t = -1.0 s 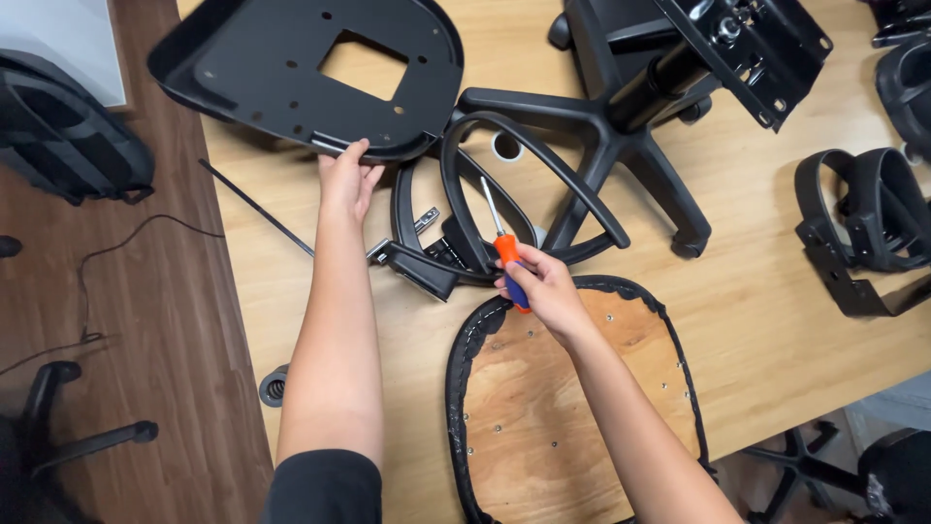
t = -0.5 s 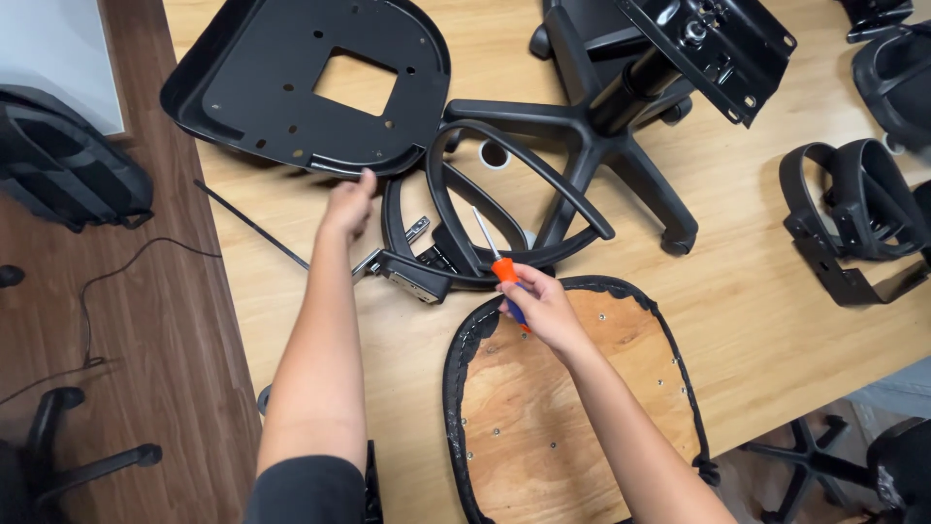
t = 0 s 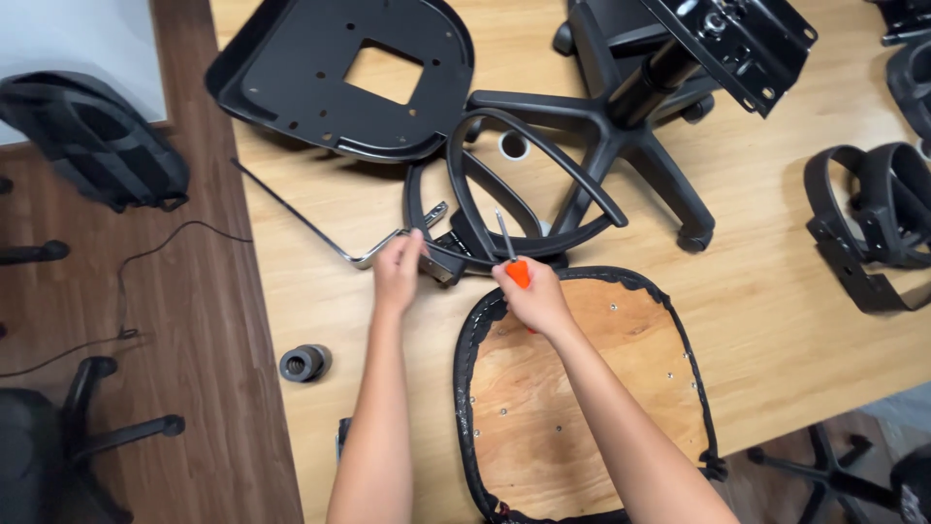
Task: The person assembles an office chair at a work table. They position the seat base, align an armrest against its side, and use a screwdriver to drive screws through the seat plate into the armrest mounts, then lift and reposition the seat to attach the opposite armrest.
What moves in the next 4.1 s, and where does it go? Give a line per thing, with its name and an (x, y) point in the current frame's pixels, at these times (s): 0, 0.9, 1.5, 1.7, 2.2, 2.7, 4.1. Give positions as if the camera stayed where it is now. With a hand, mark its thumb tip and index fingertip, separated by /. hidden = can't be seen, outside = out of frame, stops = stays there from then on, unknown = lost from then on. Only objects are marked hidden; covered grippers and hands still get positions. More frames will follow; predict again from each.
orange and blue screwdriver: (516, 272) (512, 298) (509, 286) (505, 290) (575, 234) (567, 233) (716, 286)
black loop armrest: (527, 186) (521, 205) (527, 222) (521, 232) (503, 234) (506, 233) (603, 230)
black loop armrest: (468, 218) (468, 218) (480, 243) (475, 251) (468, 263) (461, 262) (455, 227)
left hand: (417, 235)/(424, 253) (452, 237)/(457, 258) (476, 219)/(478, 253) (470, 219)/(469, 260) (431, 252)/(431, 282) (407, 266)/(403, 291) (419, 255)/(414, 278)
right hand: (494, 269)/(499, 276) (491, 306)/(497, 273) (488, 306)/(500, 281) (482, 316)/(493, 277) (553, 260)/(579, 217) (550, 276)/(577, 254) (670, 303)/(681, 304)

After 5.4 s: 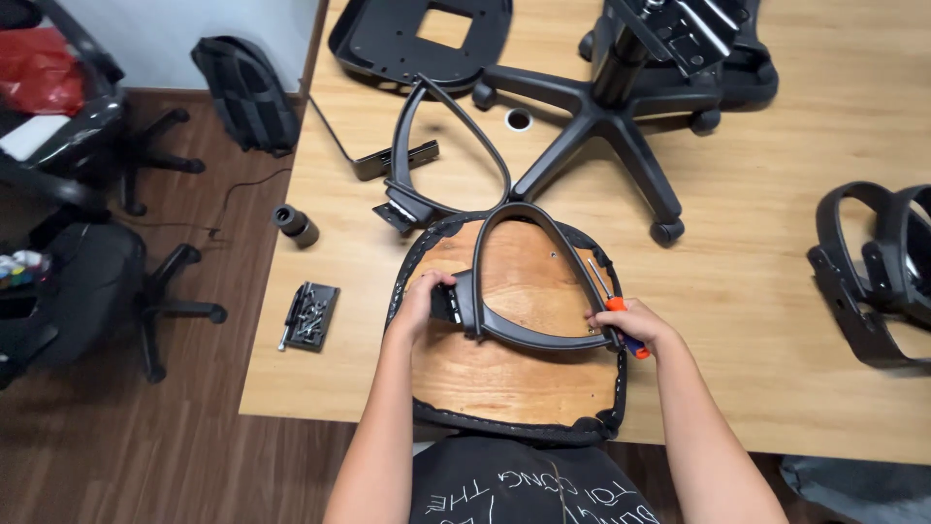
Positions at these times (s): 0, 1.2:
orange and blue screwdriver: (617, 309) (540, 315)
black loop armrest: (527, 284) (503, 283)
left hand: (436, 275)/(452, 282) (454, 245)/(495, 254)
right hand: (595, 320)/(587, 317) (516, 281)/(510, 277)

